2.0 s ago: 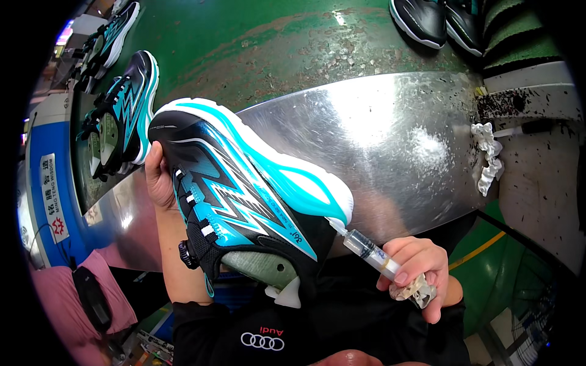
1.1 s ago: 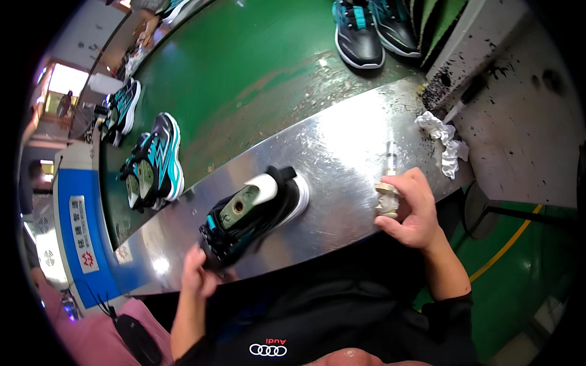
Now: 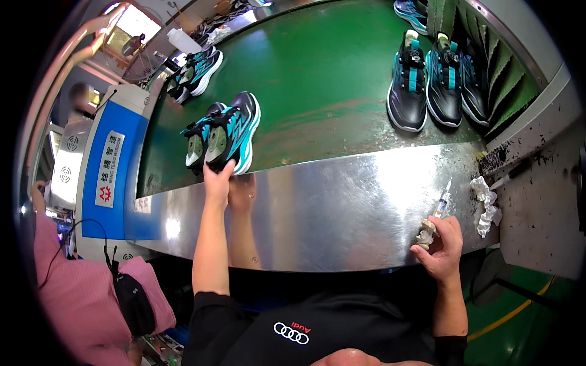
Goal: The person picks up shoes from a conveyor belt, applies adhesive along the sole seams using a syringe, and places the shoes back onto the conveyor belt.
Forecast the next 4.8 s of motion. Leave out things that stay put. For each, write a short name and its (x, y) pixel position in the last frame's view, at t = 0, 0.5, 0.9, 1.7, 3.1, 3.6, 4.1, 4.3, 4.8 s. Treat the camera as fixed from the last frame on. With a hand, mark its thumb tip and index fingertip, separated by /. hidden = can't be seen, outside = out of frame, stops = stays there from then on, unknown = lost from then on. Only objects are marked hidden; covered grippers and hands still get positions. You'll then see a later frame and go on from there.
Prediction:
clear glue syringe with wrapped plunger: (440, 210) (436, 213) (441, 227) (409, 241) (348, 238) (368, 236) (367, 251) (368, 265) (372, 285)
black and teal sneaker: (233, 135) (255, 169) (302, 195) (320, 215) (323, 241) (307, 225) (305, 215) stops
left hand: (233, 165)/(217, 152) (235, 192)/(221, 164) (261, 199)/(256, 172) (282, 197)/(293, 155) (288, 237)/(289, 179) (269, 202)/(291, 158) (263, 180)/(289, 152) (260, 177)/(286, 153) (260, 163)/(287, 155)
right hand: (412, 248)/(430, 222) (413, 246)/(430, 222) (423, 262)/(436, 233) (439, 330)/(423, 251) (428, 330)/(366, 257) (417, 307)/(378, 250) (398, 313)/(374, 266) (392, 326)/(373, 279) (393, 342)/(378, 301)

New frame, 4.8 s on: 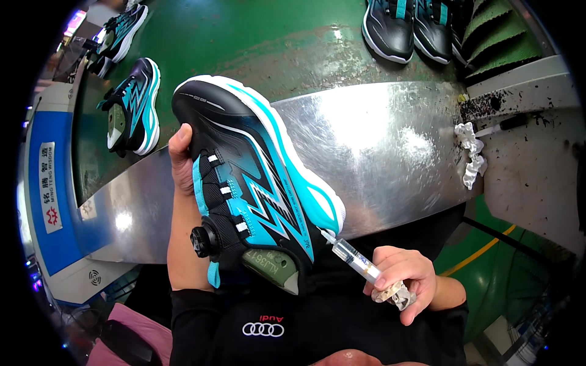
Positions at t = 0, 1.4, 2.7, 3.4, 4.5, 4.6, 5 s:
clear glue syringe with wrapped plunger: (361, 264) (338, 249) (390, 305) (423, 297) (398, 285) (416, 294) (424, 214)
black and teal sneaker: (256, 183) (234, 224) (289, 216) (331, 204) (324, 189) (319, 186) (274, 214)
left hand: (179, 125)/(214, 105) (171, 253)/(179, 237) (299, 294)/(323, 267) (366, 250)/(382, 223) (372, 242)/(393, 215) (371, 246)/(392, 219) (269, 292)/(288, 244)
right hand: (401, 329)/(373, 286) (352, 310)/(344, 270) (398, 360)/(392, 327) (402, 358)/(415, 328) (379, 318)/(387, 312) (381, 326)/(396, 324) (393, 267)/(415, 228)

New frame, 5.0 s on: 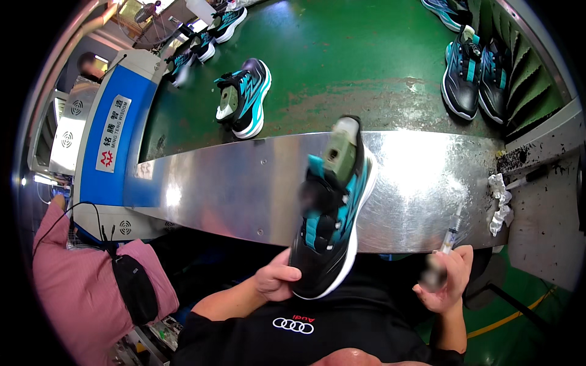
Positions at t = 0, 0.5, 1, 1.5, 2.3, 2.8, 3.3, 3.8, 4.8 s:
clear glue syringe with wrapped plunger: (447, 245) (447, 238) (467, 222) (456, 223) (450, 246) (454, 245) (446, 235) (381, 235) (388, 224)
black and teal sneaker: (331, 210) (434, 77) stops
black and teal sneaker: (244, 99) (244, 99) (244, 99) (249, 103) (317, 184) (333, 163) (335, 195) (328, 226) (320, 207)
left hand: (302, 277)/(330, 248) (409, 133)/(414, 132) (217, 124)/(234, 127) (219, 116)/(224, 124) (253, 156)/(261, 169) (312, 109)/(313, 101) (310, 173)/(320, 127) (314, 224)/(321, 158) (300, 198)/(311, 141)
right hand: (411, 288)/(437, 256) (425, 276)/(437, 249) (462, 245)/(463, 240) (457, 249)/(459, 249) (448, 269)/(440, 261) (435, 294)/(448, 249) (467, 323)/(460, 240) (489, 345)/(406, 255) (447, 325)/(402, 246)

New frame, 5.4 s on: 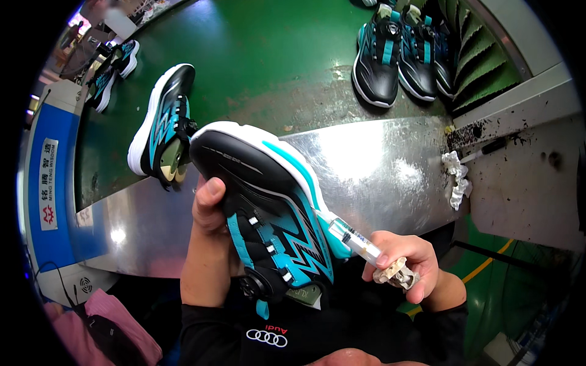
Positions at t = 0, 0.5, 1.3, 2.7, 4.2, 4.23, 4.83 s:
clear glue syringe with wrapped plunger: (361, 246) (365, 273) (367, 269) (355, 279) (406, 294) (405, 293) (427, 290)
black and teal sneaker: (270, 215) (271, 206) (261, 218) (295, 232) (349, 205) (349, 205) (334, 220)
left hand: (212, 182)/(243, 130) (202, 159)/(238, 133) (191, 161)/(217, 151) (272, 310)/(284, 268) (378, 249)/(395, 230) (378, 248)/(395, 229) (341, 280)/(369, 256)
right hand: (416, 308)/(375, 263) (407, 328)/(378, 293) (397, 319)/(375, 284) (368, 333)/(362, 299) (384, 326)/(394, 317) (383, 325)/(394, 316) (389, 323)/(407, 310)

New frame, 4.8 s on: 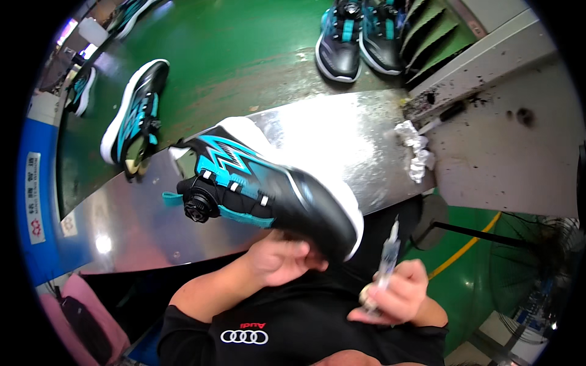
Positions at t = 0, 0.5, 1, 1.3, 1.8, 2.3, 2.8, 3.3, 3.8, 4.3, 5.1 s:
clear glue syringe with wrapped plunger: (386, 265) (365, 188) (363, 207) (320, 215) (298, 212) (298, 213) (374, 163) (354, 164) (353, 165) (351, 163) (341, 164)
black and teal sneaker: (266, 190) (191, 210) (200, 205) (202, 207) (203, 208) (201, 208) (205, 200) (315, 33) stops
black and teal sneaker: (136, 117) (136, 117) (136, 117) (136, 117) (136, 117) (136, 117) (136, 117) (136, 117) (141, 103) (131, 105) (148, 146)
left hand: (286, 254)/(317, 229) (121, 190)/(135, 174) (136, 168)/(154, 150) (134, 172)/(153, 152) (132, 173)/(150, 157) (131, 173)/(148, 158) (148, 218)/(157, 199) (248, 110)/(260, 106) (143, 146)/(133, 103) (116, 119)/(109, 114) (120, 175)/(125, 169)
right hand: (350, 303)/(364, 287) (348, 235)/(362, 197) (371, 264)/(368, 218) (407, 238)/(339, 220) (380, 227)/(315, 215) (377, 230)/(314, 218) (384, 214)/(375, 172) (348, 201)/(353, 174) (343, 201)/(350, 174) (341, 200)/(350, 172) (316, 198)/(329, 168)

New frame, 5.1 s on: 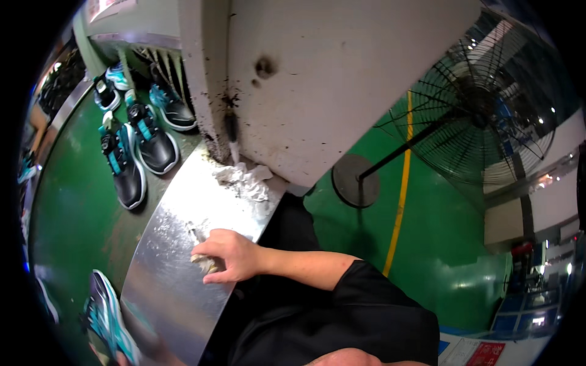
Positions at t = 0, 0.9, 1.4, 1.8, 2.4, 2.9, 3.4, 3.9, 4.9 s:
clear glue syringe with wrapped plunger: (201, 245) (220, 263) (160, 315) (137, 342) (140, 336) (143, 322) (167, 310) (187, 315) (229, 323)
black and teal sneaker: (110, 320) (138, 311) (148, 336) (149, 354) (148, 355) (143, 344) (145, 332) (150, 328) (162, 327)
left hand: (113, 352)/(112, 346) (94, 291)/(95, 278) (132, 335)/(110, 303) (154, 349)/(120, 320) (154, 350)/(118, 321) (136, 344)/(111, 312) (119, 335)/(108, 299) (111, 329)/(107, 297) (103, 317)/(107, 295)
right hand: (206, 282)/(194, 256) (243, 296)/(220, 270) (233, 344)/(166, 318) (155, 363)/(136, 344) (163, 359)/(141, 337) (166, 335)/(153, 320) (210, 327)/(178, 313) (230, 334)/(200, 320) (277, 344)/(242, 332)

